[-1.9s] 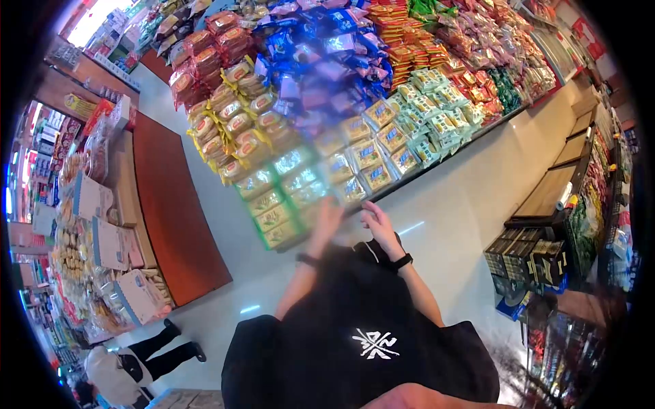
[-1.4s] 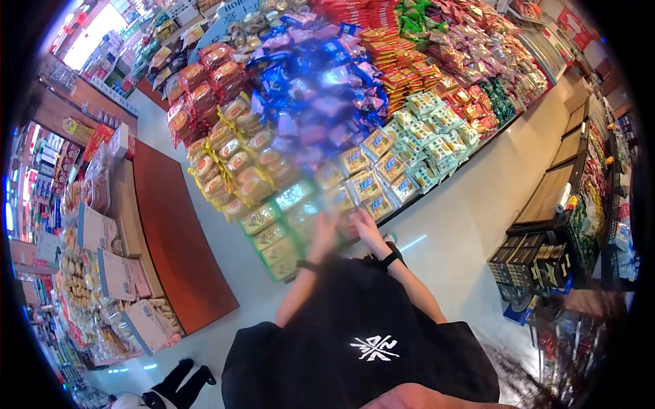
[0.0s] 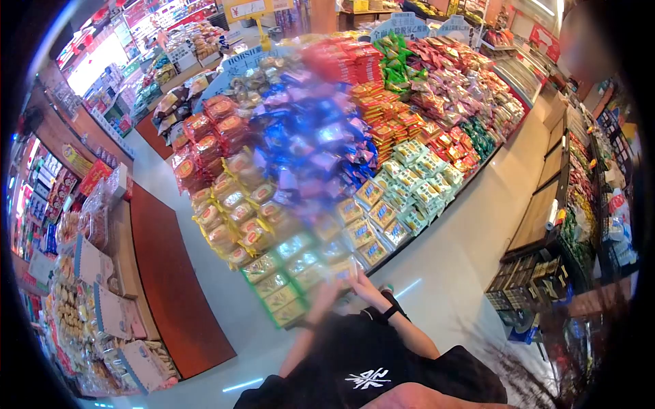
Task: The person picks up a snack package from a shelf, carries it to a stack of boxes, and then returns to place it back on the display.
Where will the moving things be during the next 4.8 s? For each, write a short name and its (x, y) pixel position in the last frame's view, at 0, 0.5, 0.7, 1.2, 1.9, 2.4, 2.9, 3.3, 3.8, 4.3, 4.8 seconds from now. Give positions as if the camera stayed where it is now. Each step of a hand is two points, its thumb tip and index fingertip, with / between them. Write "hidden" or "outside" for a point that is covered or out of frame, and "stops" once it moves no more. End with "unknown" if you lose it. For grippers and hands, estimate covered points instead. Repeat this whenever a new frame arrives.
yellow cracker packet with blue logo: (344, 272) (379, 291) (403, 319) (424, 399) outside outside outside hidden outside hidden hidden
left hand: (339, 280)/(338, 279) (376, 298)/(368, 306) (401, 326)/(389, 330) (423, 401)/(412, 399) outside outside outside unknown
right hand: (347, 276)/(349, 264) (387, 304)/(384, 296) (411, 333)/(410, 325) outside outside outside outside unknown

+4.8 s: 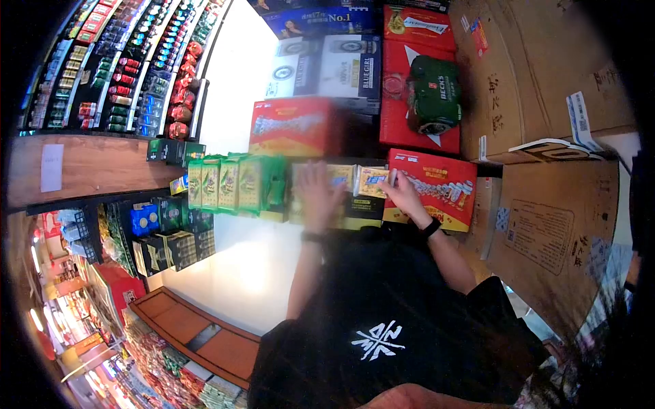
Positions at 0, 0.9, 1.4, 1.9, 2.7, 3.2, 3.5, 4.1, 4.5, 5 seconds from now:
yellow cracker packet with blue logo: (372, 182) (403, 182) stops
left hand: (342, 184)/(321, 161) (373, 195)/(370, 177) (372, 207)/(366, 192) (329, 285)/(325, 275) (293, 380)/(289, 378) (291, 391)/(291, 388) (275, 399)/(273, 397) (268, 403)/(268, 401) outside outside
right hand: (381, 183)/(390, 178) (414, 183)/(424, 178) (415, 194)/(430, 184) (332, 281)/(328, 279) (298, 385)/(288, 385) (295, 386)/(292, 387) (274, 403)/(274, 401) (266, 403)/(267, 400) outside/(257, 408) outside

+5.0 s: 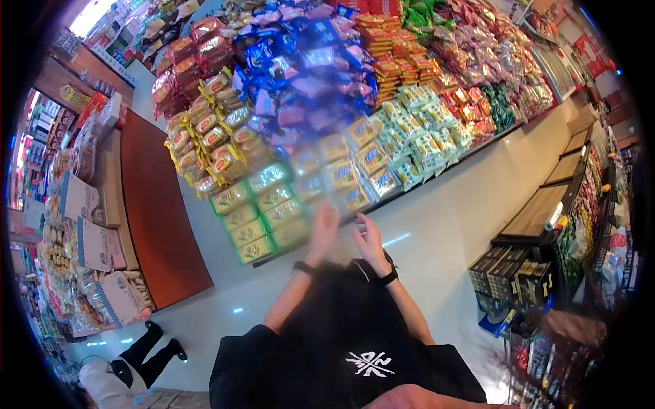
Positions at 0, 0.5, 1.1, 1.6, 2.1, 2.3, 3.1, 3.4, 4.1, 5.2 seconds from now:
yellow cracker packet with blue logo: (353, 198) (346, 196) (332, 182) (337, 214) (373, 289) (370, 332) (366, 404) outside outside outside
left hand: (339, 217)/(330, 204) (336, 185)/(321, 177) (331, 196)/(329, 191) (330, 228)/(330, 219) (364, 293)/(365, 290) (364, 338)/(361, 335) (370, 401)/(373, 394) outside outside outside
right hand: (353, 230)/(357, 218) (351, 193)/(358, 173) (342, 198)/(350, 183) (346, 232)/(357, 215) (376, 312)/(384, 305) (370, 350)/(376, 347) outside outside outside outside

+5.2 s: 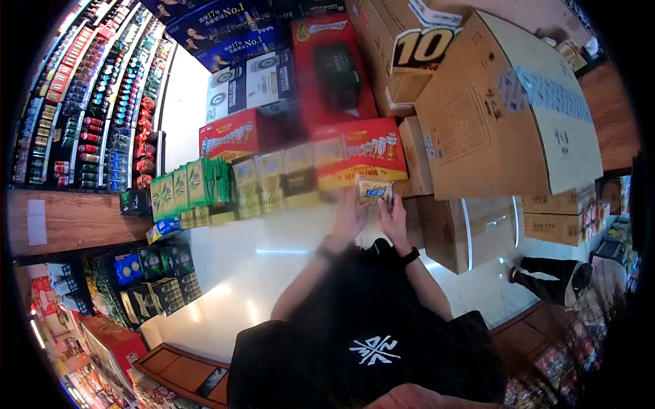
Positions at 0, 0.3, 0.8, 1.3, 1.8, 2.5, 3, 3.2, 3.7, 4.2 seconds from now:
yellow cracker packet with blue logo: (375, 190) (373, 161) (365, 150) (364, 147) (360, 143) stops
left hand: (367, 203)/(357, 185) (369, 174)/(355, 154) (364, 162)/(346, 138) (360, 156)/(343, 130) (284, 163)/(278, 158) (252, 173)/(243, 172) (261, 183)/(251, 181) (284, 193)/(279, 189) (293, 247)/(290, 243) (256, 313)/(255, 306)
right hand: (381, 199)/(385, 196) (378, 167)/(385, 163) (371, 150)/(375, 142) (369, 149)/(373, 142) (306, 160)/(309, 148) (271, 170)/(268, 159) (284, 175)/(283, 166) (297, 193)/(296, 191) (300, 253)/(300, 253) (264, 319)/(264, 317)

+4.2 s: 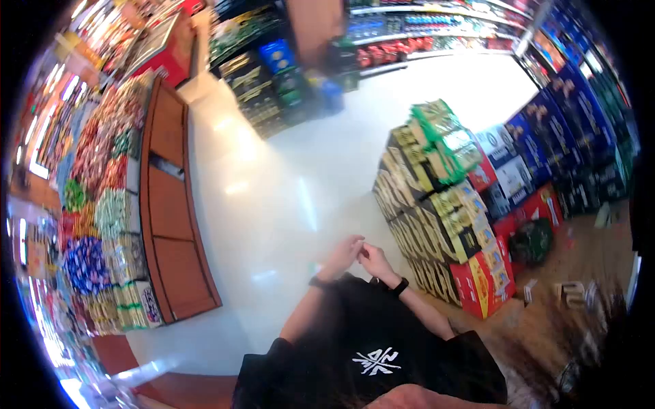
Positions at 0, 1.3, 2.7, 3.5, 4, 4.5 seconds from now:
left hand: (361, 242)/(362, 237) (176, 295)/(176, 291) (124, 262)/(126, 261) (117, 261)/(120, 260) (128, 264)/(131, 263) (135, 258)/(139, 256)
right hand: (358, 251)/(356, 250) (168, 279)/(171, 280) (121, 256)/(123, 249) (119, 259)/(122, 259) (125, 258)/(128, 255) (125, 252)/(128, 247)

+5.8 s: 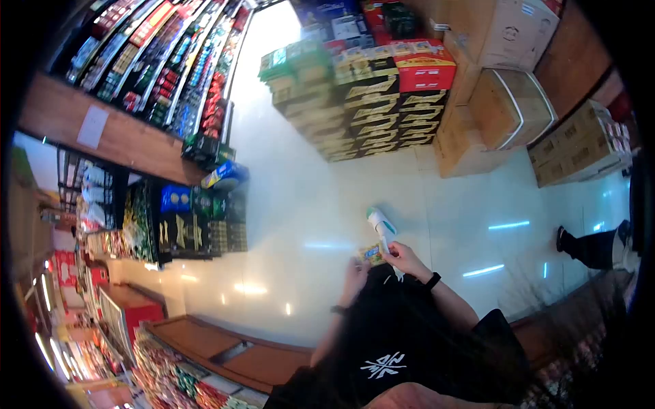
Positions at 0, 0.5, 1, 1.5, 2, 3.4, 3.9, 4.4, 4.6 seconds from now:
yellow cracker packet with blue logo: (372, 254) (383, 175) (385, 129) (383, 60) (378, 48) stops
left hand: (369, 261)/(364, 256) (373, 177)/(369, 173) (378, 132)/(373, 125) (379, 61)/(370, 60) (369, 39)/(359, 34) (369, 48)/(362, 40) (367, 57)/(358, 57) (345, 94)/(337, 93) (336, 118)/(329, 118)
right hand: (385, 256)/(387, 251) (394, 179)/(396, 176) (394, 131)/(396, 128) (391, 58)/(391, 58) (385, 54)/(386, 52) (381, 48)/(381, 43) (380, 40)/(380, 38) (354, 96)/(351, 99) (338, 114)/(331, 119)

